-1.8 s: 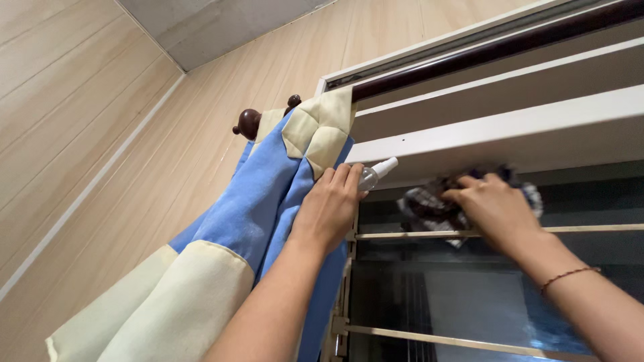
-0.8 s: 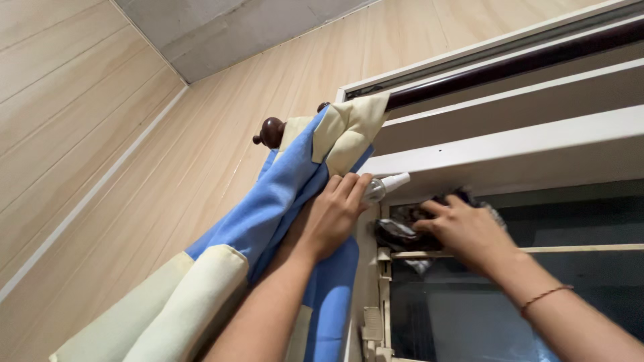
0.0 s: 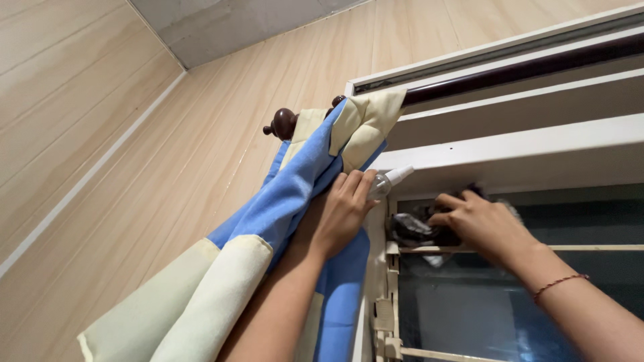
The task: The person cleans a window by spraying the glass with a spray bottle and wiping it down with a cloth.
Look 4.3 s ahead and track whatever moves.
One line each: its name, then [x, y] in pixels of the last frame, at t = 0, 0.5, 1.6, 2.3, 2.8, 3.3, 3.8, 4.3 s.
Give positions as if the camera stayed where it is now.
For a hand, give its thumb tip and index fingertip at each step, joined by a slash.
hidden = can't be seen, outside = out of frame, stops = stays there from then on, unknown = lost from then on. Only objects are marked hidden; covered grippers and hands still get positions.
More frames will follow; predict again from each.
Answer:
small clear spray bottle with white nozzle: [383, 184] [372, 202] [427, 216] [557, 213] outside outside outside outside
blue and white checkered cloth: [441, 223] [419, 265] [557, 264] outside outside outside outside outside
blue and cream curtain: [267, 234] [268, 235] [281, 258] [293, 284] stops
left hand: [375, 199]/[372, 170] [363, 221]/[359, 190] [420, 235]/[408, 200] [545, 235]/[530, 196] outside outside outside outside
right hand: [451, 242]/[432, 219] [441, 265]/[403, 250] [573, 255]/[562, 252] outside outside outside outside outside

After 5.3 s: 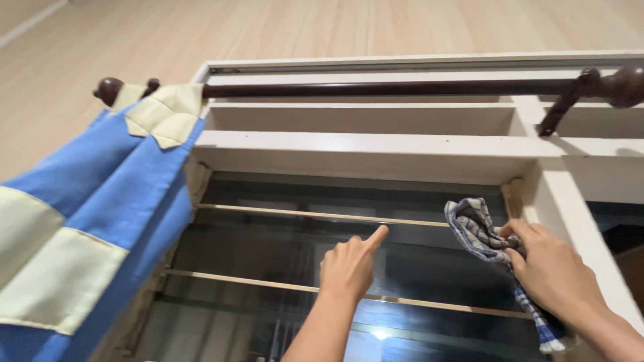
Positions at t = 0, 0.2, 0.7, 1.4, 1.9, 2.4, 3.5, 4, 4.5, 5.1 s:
small clear spray bottle with white nozzle: [358, 243] [349, 243] [244, 231] [313, 226] [367, 237] [370, 242] [313, 240] [271, 235] [252, 226] [209, 218]
blue and white checkered cloth: [493, 246] [458, 244] [354, 237] [450, 270] [495, 279] [494, 255] [392, 270] [389, 250] [357, 240] [301, 249]
left hand: [352, 261]/[382, 227] [325, 255]/[354, 227] [219, 245]/[253, 216] [296, 243]/[319, 210] [350, 252]/[373, 216] [355, 260]/[377, 220] [305, 250]/[326, 214] [261, 243]/[285, 208] [239, 228]/[266, 197] [189, 214]/[211, 174]
right hand: [506, 254]/[507, 238] [471, 250]/[473, 235] [364, 245]/[367, 236] [451, 283]/[450, 265] [500, 272]/[491, 265] [513, 267]/[501, 237] [394, 288]/[386, 274] [400, 253]/[379, 245] [362, 254]/[346, 236] [302, 276]/[284, 243]

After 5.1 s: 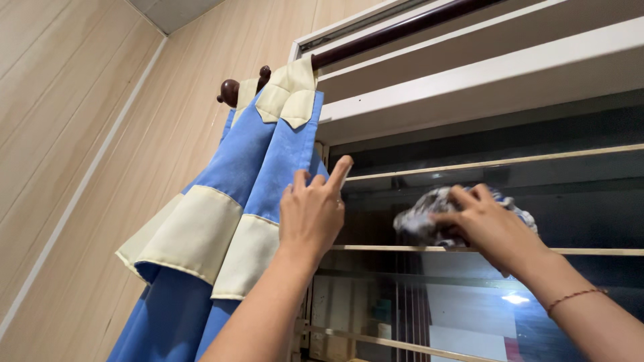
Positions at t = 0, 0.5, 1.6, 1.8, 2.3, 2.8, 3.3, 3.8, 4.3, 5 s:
small clear spray bottle with white nozzle: [351, 198] [316, 197] [279, 197] [279, 195] [279, 197] [284, 198] [288, 201] [308, 205] [291, 215] [293, 238]
blue and white checkered cloth: [448, 216] [436, 228] [353, 219] [352, 213] [372, 194] [368, 215] [418, 226] [427, 225] [404, 221] [359, 274]
blue and cream curtain: [240, 213] [240, 211] [238, 197] [237, 196] [232, 196] [230, 199] [225, 204] [232, 205] [226, 209] [236, 210]
left hand: [333, 196]/[348, 152] [310, 203]/[322, 163] [288, 212]/[293, 178] [283, 212]/[293, 182] [284, 210]/[293, 182] [278, 207]/[296, 183] [281, 210]/[300, 183] [313, 216]/[322, 183] [295, 231]/[309, 197] [289, 253]/[312, 222]
right hand: [455, 245]/[426, 212] [458, 246]/[427, 226] [352, 244]/[321, 214] [359, 221]/[324, 210] [381, 202]/[355, 185] [379, 238]/[351, 209] [442, 245]/[413, 233] [445, 235]/[402, 223] [423, 236]/[392, 214] [352, 267]/[344, 259]

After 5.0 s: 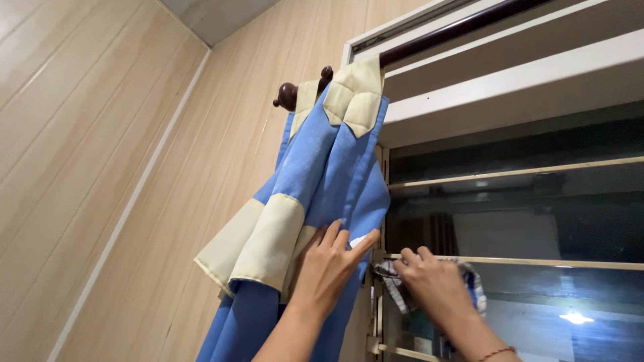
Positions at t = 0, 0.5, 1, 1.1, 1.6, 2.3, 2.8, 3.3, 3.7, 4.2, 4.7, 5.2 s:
small clear spray bottle with white nozzle: [355, 243] [374, 238] [434, 242] [447, 243] [540, 248] [626, 252] [583, 236] [483, 214] [439, 202] [380, 189] [347, 196] [340, 210]
blue and white checkered cloth: [423, 282] [482, 281] [571, 292] [593, 296] outside outside outside outside [566, 215] [530, 213] [462, 231] [418, 224]
blue and cream curtain: [297, 213] [299, 209] [294, 219] [294, 219] [294, 219] [294, 219] [294, 219] [294, 219] [294, 219] [287, 211] [271, 204] [271, 201]
left hand: [350, 258]/[375, 226] [369, 243]/[391, 217] [422, 252]/[450, 220] [428, 262]/[465, 222] [516, 272]/[563, 221] [591, 272]/outside [555, 255]/[611, 206] [483, 225]/[504, 188] [429, 212]/[458, 178] [375, 204]/[393, 166] [342, 206]/[361, 176] [334, 219]/[355, 195]
right hand: [415, 274]/[405, 266] [502, 282]/[480, 263] [586, 293]/[567, 272] [613, 296]/[593, 273] outside outside outside outside/[639, 239] [594, 212]/[552, 195] [544, 214]/[500, 190] [448, 253]/[421, 237] [406, 225]/[369, 208]

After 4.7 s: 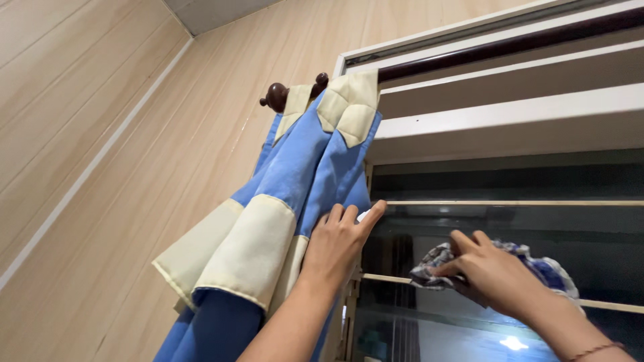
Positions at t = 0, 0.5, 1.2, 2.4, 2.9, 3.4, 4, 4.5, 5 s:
small clear spray bottle with white nozzle: [362, 217] [350, 232] [379, 235] outside outside outside outside outside outside
blue and white checkered cloth: [478, 268] [429, 256] [526, 245] outside outside outside outside outside outside
blue and cream curtain: [282, 216] [281, 213] [290, 223] [327, 248] stops
left hand: [354, 228]/[382, 197] [341, 241]/[371, 217] [367, 248]/[396, 216] outside outside outside outside outside outside
right hand: [461, 291]/[432, 271] [415, 256]/[375, 233] [542, 260]/[496, 229] outside outside outside outside outside outside

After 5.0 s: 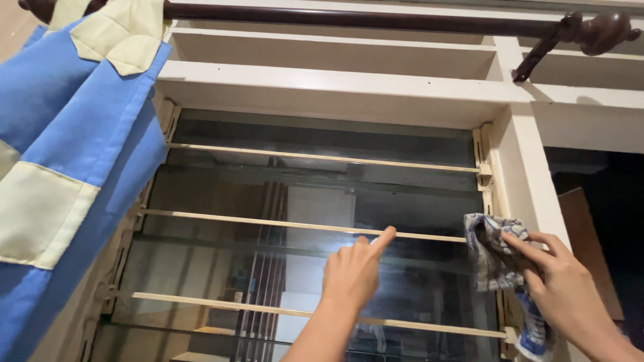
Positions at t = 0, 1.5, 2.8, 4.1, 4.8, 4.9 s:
small clear spray bottle with white nozzle: [375, 243] [327, 244] [335, 262] [312, 266] [324, 268] [322, 268]
blue and white checkered cloth: [501, 261] [453, 254] [441, 261] [442, 266] [447, 268] [450, 268]
left hand: [366, 260]/[391, 227] [314, 265]/[338, 230] [353, 281]/[351, 217] [332, 279]/[307, 265] [344, 265]/[310, 289] [340, 266]/[307, 291]
right hand: [531, 272]/[507, 236] [480, 273]/[456, 231] [461, 272]/[439, 239] [466, 273]/[440, 241] [466, 277]/[445, 245] [474, 275]/[448, 243]

